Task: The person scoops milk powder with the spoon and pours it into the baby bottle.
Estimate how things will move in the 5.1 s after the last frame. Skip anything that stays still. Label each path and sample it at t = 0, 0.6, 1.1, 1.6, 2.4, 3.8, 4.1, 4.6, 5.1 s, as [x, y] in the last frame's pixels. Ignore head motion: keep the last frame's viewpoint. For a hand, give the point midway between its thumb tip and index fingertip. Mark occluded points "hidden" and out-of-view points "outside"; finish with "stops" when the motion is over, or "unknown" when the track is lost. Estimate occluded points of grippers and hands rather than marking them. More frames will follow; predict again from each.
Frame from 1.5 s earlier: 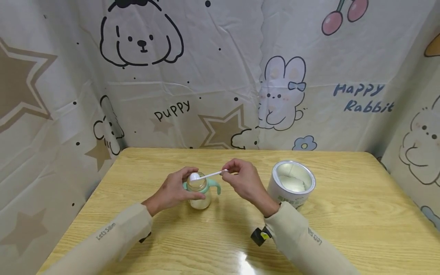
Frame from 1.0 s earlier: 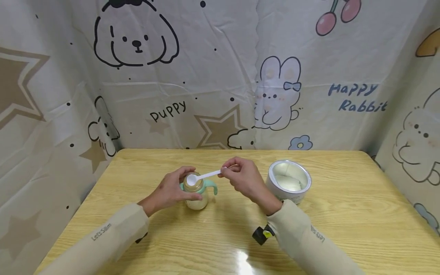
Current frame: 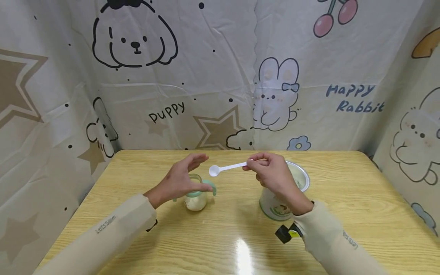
white plastic measuring spoon: [229, 167] [244, 164] [255, 165] [264, 164] [282, 162] [299, 172] [298, 175] [298, 176] [294, 176]
left hand: [210, 171] [221, 169] [231, 169] [241, 170] [258, 173] [283, 179] [282, 176] stops
right hand: [247, 162] [262, 160] [273, 159] [282, 159] [299, 157] [310, 161] [304, 166] [301, 172] [307, 164]

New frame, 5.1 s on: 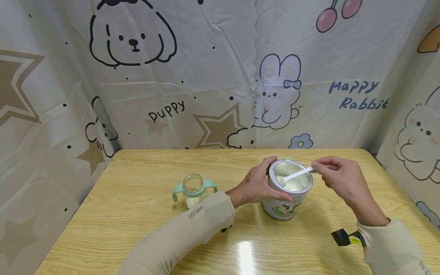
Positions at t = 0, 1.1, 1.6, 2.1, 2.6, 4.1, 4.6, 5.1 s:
white plastic measuring spoon: [296, 175] [302, 170] [304, 166] [303, 164] [301, 163] [277, 158] [266, 158] [256, 158]
left hand: [283, 175] [283, 176] [277, 174] [271, 173] [264, 171] [244, 167] [236, 164] [225, 165]
right hand: [310, 163] [318, 162] [321, 158] [320, 156] [318, 154] [294, 149] [282, 148] [272, 149]

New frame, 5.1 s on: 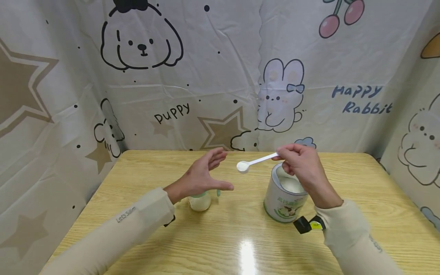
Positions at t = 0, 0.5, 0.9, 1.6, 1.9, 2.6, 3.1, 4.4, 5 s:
white plastic measuring spoon: [258, 160] [247, 162] [239, 162] [226, 166] [219, 168] [210, 175] [209, 178] [212, 180] [216, 175]
left hand: [228, 166] [220, 167] [214, 168] [202, 175] [201, 178] [202, 181] stops
right hand: [275, 151] [263, 151] [256, 152] [244, 157] [236, 160] [226, 168] [223, 175] [228, 176] [233, 172]

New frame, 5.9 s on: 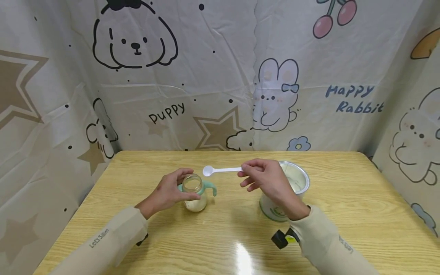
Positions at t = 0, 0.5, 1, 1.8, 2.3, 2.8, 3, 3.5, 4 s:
white plastic measuring spoon: [223, 170] [231, 166] [240, 164] [259, 161] [272, 160] [286, 164] [293, 166] [300, 171] [300, 177]
right hand: [241, 167] [248, 163] [258, 162] [278, 159] [290, 159] [303, 163] [310, 165] [316, 168] [310, 170]

